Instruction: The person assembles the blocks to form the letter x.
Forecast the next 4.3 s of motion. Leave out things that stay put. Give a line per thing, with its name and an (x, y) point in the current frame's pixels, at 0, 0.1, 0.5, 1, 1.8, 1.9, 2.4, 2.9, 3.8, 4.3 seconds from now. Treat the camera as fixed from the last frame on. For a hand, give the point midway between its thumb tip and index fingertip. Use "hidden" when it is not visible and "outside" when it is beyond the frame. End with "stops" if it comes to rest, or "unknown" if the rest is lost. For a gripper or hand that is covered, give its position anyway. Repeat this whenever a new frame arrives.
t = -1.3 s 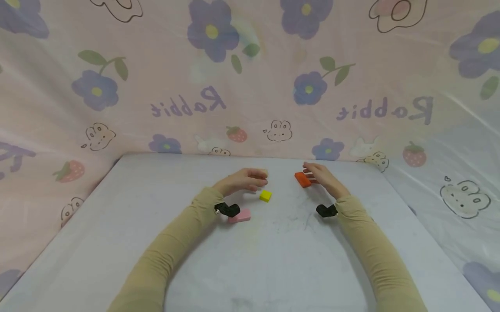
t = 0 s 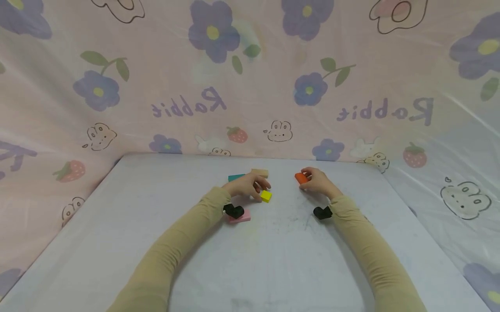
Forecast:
orange rectangular block: (302, 179) (302, 179) (301, 179) (300, 179) (301, 182) (300, 182) (292, 190) (285, 196) (280, 204) (279, 204)
right hand: (304, 179) (304, 179) (304, 179) (303, 179) (304, 181) (303, 182) (293, 190) (284, 195) (279, 204) (278, 205)

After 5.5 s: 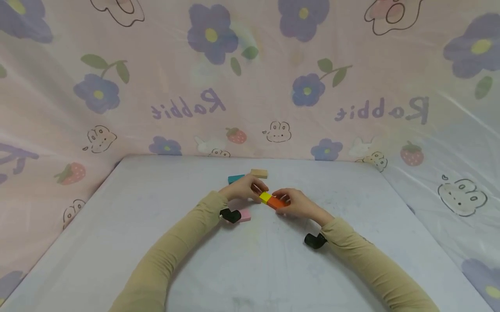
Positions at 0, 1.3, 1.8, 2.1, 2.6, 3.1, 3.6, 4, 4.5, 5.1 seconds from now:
left hand: (267, 197) (264, 195) (265, 196) (265, 195) (260, 189) (253, 187) (241, 194) (241, 204) (239, 211) (243, 216)

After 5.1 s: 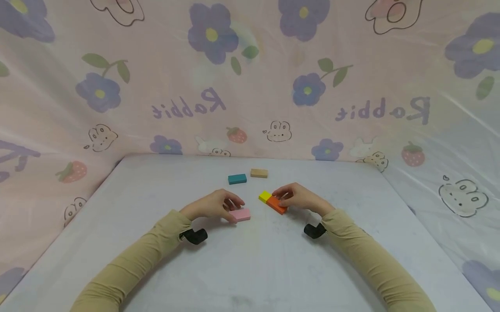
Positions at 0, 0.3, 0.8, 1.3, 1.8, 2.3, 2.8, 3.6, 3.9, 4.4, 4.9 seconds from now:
pink rectangular block: (240, 215) (240, 214) (239, 214) (239, 214) (240, 214) (242, 212) (245, 204) (251, 203) (253, 205) stops
left hand: (242, 215) (242, 217) (242, 217) (242, 217) (243, 217) (245, 215) (248, 206) (253, 205) (256, 208) stops

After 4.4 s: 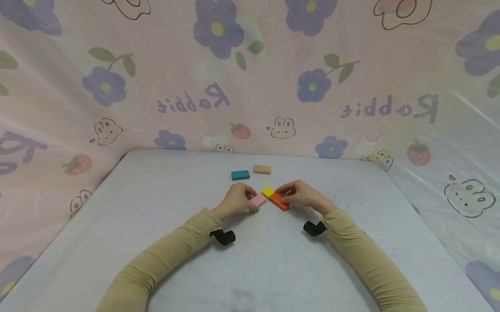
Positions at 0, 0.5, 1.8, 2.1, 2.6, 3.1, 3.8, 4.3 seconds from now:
right hand: (281, 198) (282, 198) (281, 198) (281, 197) (281, 198) (280, 197) (281, 177) (276, 161)

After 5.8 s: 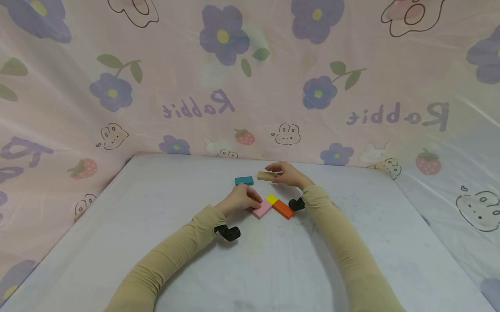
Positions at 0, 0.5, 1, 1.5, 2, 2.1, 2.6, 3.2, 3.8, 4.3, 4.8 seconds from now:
natural wood rectangular block: (266, 176) (266, 176) (266, 177) (269, 178) (270, 179) (270, 178) (273, 177) (279, 184) (282, 191) stops
right hand: (271, 175) (271, 176) (271, 176) (273, 177) (274, 177) (274, 177) (277, 177) (282, 184) (285, 191) stops

